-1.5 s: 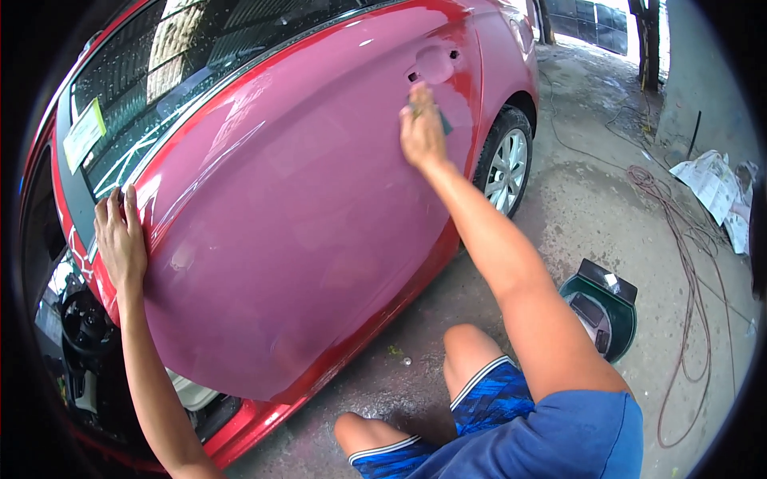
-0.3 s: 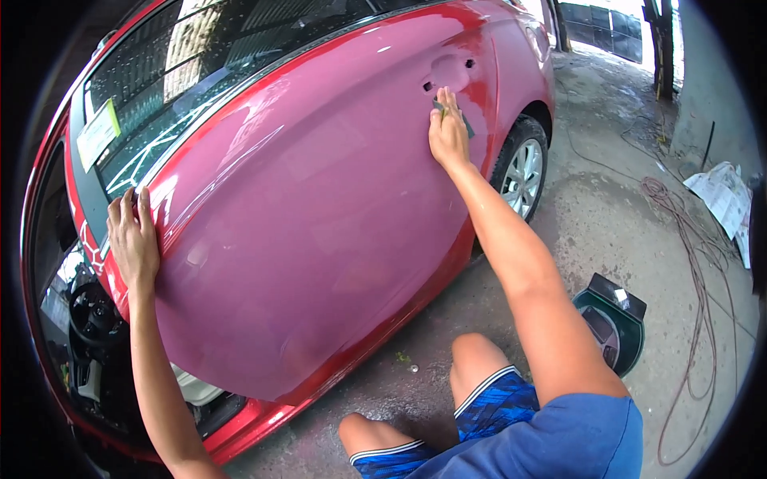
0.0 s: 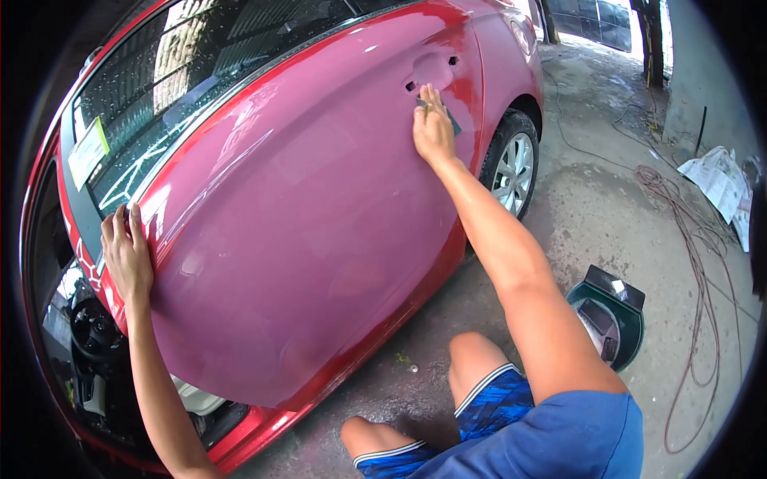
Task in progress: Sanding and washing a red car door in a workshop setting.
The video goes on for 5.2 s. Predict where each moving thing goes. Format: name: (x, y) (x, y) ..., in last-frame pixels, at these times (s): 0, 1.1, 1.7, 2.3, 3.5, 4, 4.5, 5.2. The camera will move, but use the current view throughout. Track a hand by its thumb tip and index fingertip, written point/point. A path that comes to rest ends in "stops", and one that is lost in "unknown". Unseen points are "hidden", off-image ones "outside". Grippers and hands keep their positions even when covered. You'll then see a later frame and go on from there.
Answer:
grey sandpaper with yellow backing: (445, 119) (569, 291) (570, 306) (571, 316) (577, 326) (577, 334) (579, 325) (549, 305)
left hand: (132, 216)/(120, 208) (557, 306)/(548, 267) (579, 298)/(576, 292) (569, 307)/(571, 304) (579, 311)/(579, 307) (580, 314)/(580, 309) (578, 301)/(576, 300) (520, 284)/(521, 285)
right hand: (409, 116)/(416, 90) (579, 276)/(575, 272) (575, 308)/(573, 308) (597, 319)/(604, 304) (586, 311)/(588, 308) (586, 310)/(587, 313) (588, 297)/(585, 305) (583, 325)/(591, 312)

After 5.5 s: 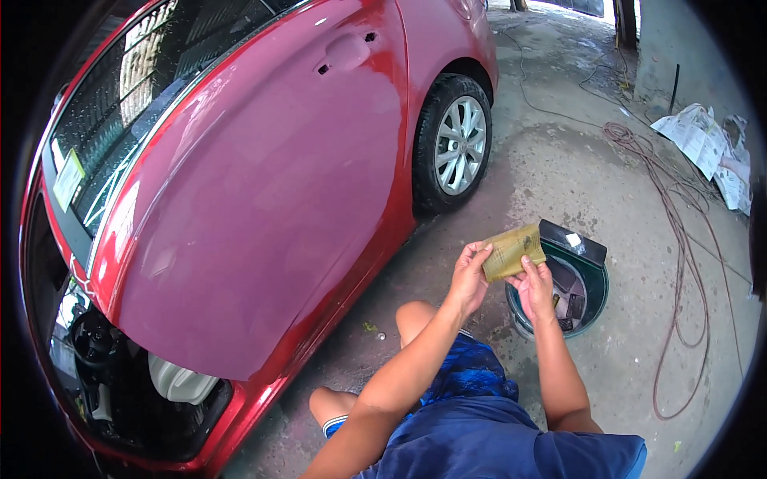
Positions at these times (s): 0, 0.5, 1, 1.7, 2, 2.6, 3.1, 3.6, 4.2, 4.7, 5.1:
grey sandpaper with yellow backing: (512, 251) (513, 271) (500, 270) (493, 266) (505, 296) (482, 284) (556, 290) hidden hidden hidden hidden
left hand: (480, 242)/(482, 242) (499, 266)/(491, 263) (485, 260)/(486, 250) (480, 255)/(477, 248) (494, 278)/(494, 269) (477, 249)/(470, 264) (468, 271)/(471, 280) (490, 397)/(535, 380) (303, 342)/(309, 334) outside (624, 448)/(602, 468)
right hand: (527, 258)/(521, 250) (526, 273)/(522, 265) (518, 265)/(513, 261) (510, 273)/(513, 271) (507, 278)/(505, 280) (512, 292)/(520, 258) (552, 295)/(546, 294) (475, 300)/(475, 295) (440, 292)/(438, 287) (360, 215)/(360, 209) (354, 131)/(356, 127)

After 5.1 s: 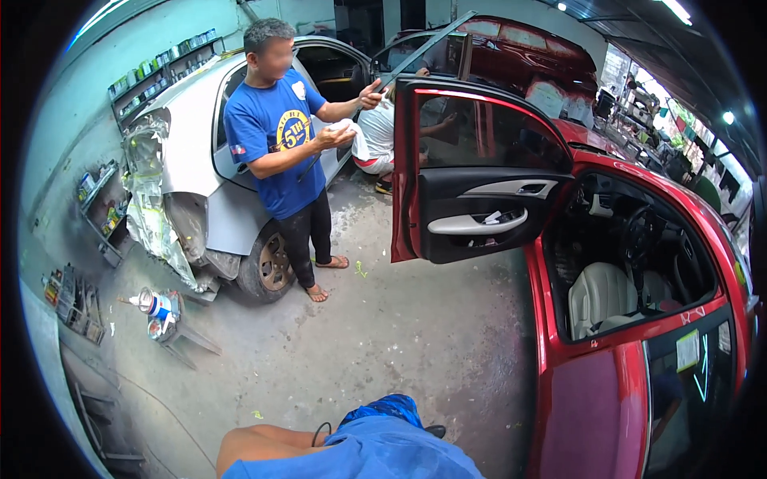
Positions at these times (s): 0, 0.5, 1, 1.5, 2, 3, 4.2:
left hand: (348, 443)/(345, 425) (301, 437)/(306, 431) (295, 423)/(304, 430) (302, 438)/(303, 444) (315, 437)/(308, 440) stops

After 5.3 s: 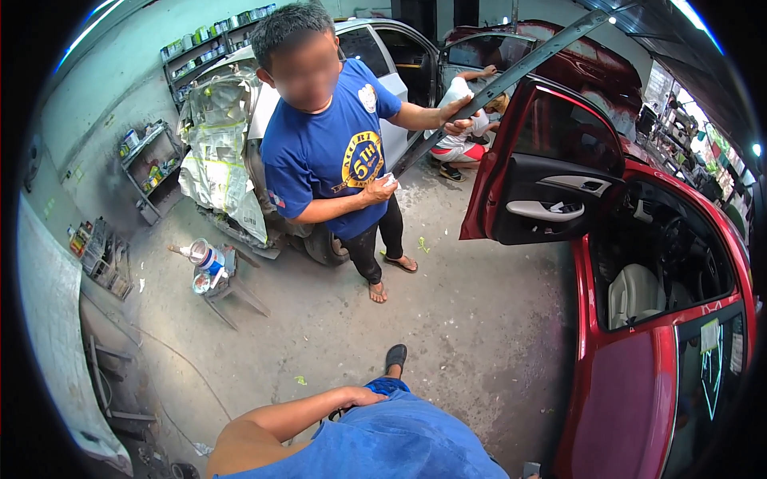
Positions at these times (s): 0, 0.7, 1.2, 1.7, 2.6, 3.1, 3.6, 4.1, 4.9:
grey sandpaper with yellow backing: (531, 469) (536, 466) (532, 472) (529, 477) outside outside outside (427, 468) outside
right hand: (532, 472)/(531, 475) (536, 469)/(533, 472) (536, 470)/(537, 472) (534, 478)/outside outside outside outside (449, 457)/(446, 465) outside

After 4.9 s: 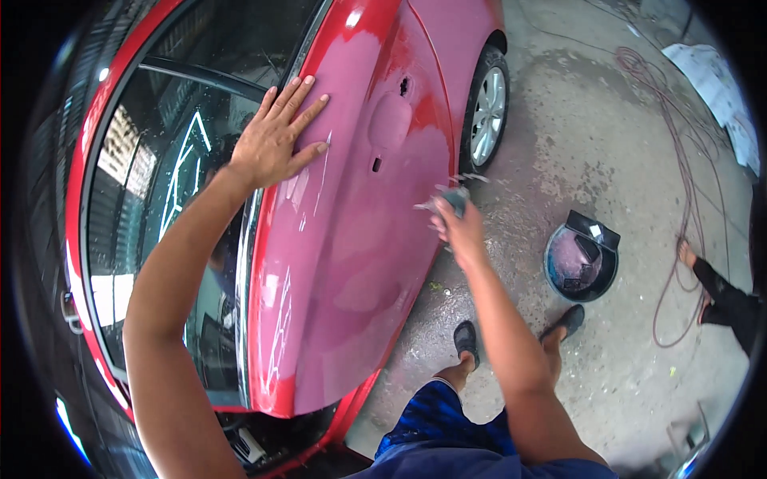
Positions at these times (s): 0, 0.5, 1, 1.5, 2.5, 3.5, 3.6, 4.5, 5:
grey sandpaper with yellow backing: (452, 202) (412, 173) (409, 172) (408, 177) (402, 186) (381, 184) (385, 165) (387, 167) (392, 152)
right hand: (443, 202)/(446, 203) (397, 162)/(404, 169) (397, 156)/(408, 167) (397, 158)/(405, 168) (386, 173)/(389, 186) (368, 174)/(378, 156) (365, 174)/(375, 157) (373, 170)/(380, 158) (374, 161)/(380, 151)

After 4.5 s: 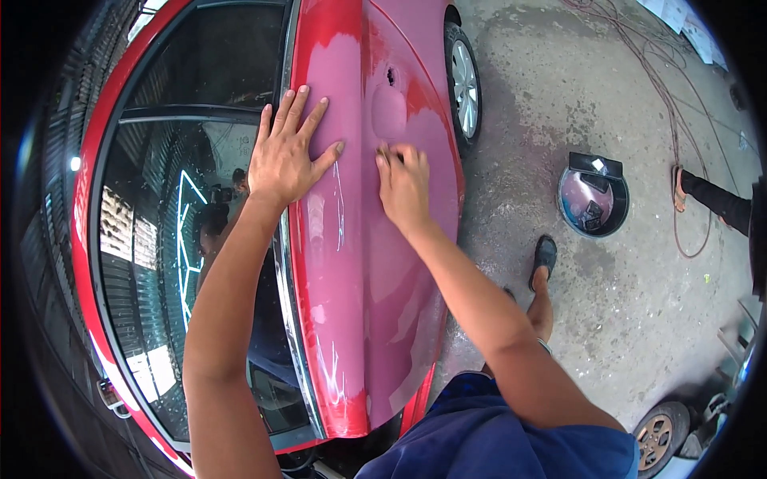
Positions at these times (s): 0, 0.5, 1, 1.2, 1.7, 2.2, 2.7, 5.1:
grey sandpaper with yellow backing: (394, 156) (395, 140) (390, 150) (393, 159) (394, 169) (397, 175) (411, 143) hidden
right hand: (383, 162)/(385, 150) (381, 154)/(383, 143) (374, 156)/(382, 140) (376, 161)/(378, 147) (383, 172)/(384, 160) (392, 184)/(390, 168) (406, 150)/(406, 139) (598, 201)/(597, 198)

